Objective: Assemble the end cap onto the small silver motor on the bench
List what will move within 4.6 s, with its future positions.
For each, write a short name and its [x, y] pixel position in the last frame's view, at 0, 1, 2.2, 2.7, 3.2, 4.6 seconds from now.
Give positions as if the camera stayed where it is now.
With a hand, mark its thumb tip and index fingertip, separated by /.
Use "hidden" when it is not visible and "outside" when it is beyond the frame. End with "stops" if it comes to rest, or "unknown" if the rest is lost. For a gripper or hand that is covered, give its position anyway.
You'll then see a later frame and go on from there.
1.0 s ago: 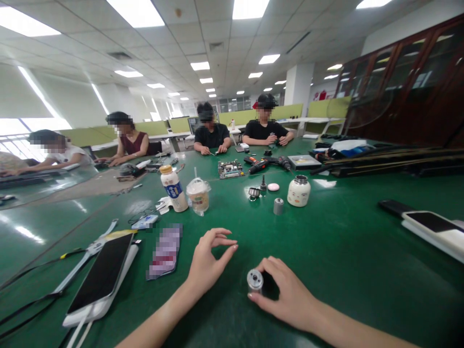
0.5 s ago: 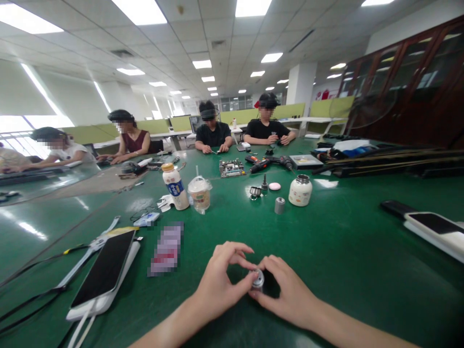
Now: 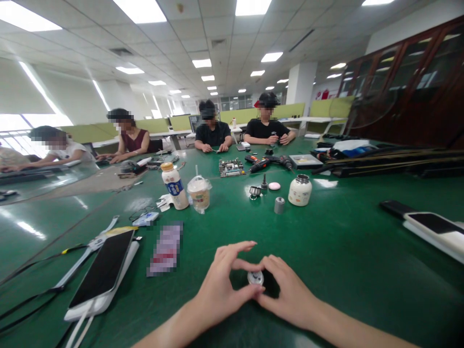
left hand: [259, 286]/[252, 245] [233, 244]/[228, 235] [257, 277]/[254, 261] [255, 278]/[254, 266] [262, 282]/[263, 269] [263, 292]/[253, 281]
right hand: [258, 290]/[258, 281] [254, 291]/[258, 280] [255, 288]/[258, 281] [256, 284]/[256, 279] [258, 285]/[257, 277] [266, 240]/[271, 238]

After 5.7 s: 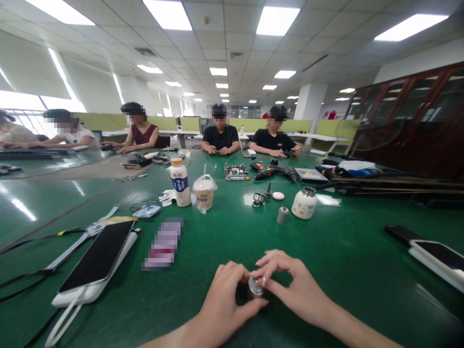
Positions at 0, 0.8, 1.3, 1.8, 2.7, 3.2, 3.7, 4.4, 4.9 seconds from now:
right hand: [257, 279]/[261, 286] [255, 283]/[258, 282] [272, 247]/[279, 251] [255, 282]/[264, 283] [264, 261]/[259, 256] [262, 261]/[256, 260] [259, 281]/[257, 281] [261, 283]/[254, 277] [268, 265]/[262, 252]

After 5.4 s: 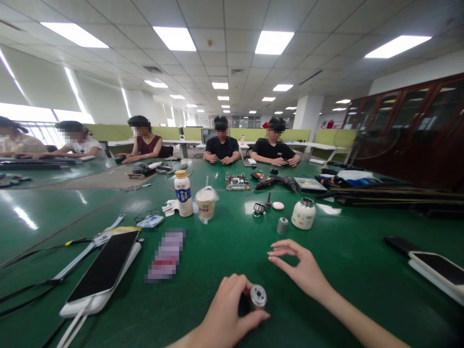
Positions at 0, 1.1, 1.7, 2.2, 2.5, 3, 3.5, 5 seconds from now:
left hand: [265, 316]/[255, 301] [264, 318]/[254, 303] [264, 316]/[255, 303] [264, 318]/[255, 302] [265, 318]/[256, 302] [267, 321]/[255, 294] [259, 293]/[263, 292] [258, 295]/[263, 291]
right hand: [271, 259]/[271, 251] [262, 281]/[262, 275] [271, 258]/[275, 258] [261, 277]/[266, 282] [259, 291]/[263, 297] [264, 279]/[264, 269] [264, 313]/[252, 291] [259, 314]/[252, 298]

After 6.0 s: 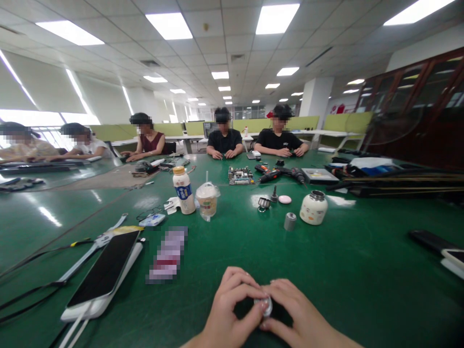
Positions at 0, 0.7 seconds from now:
left hand: [263, 302]/[270, 301] [255, 285]/[256, 283]
right hand: [260, 326]/[254, 302] [259, 336]/[256, 304]

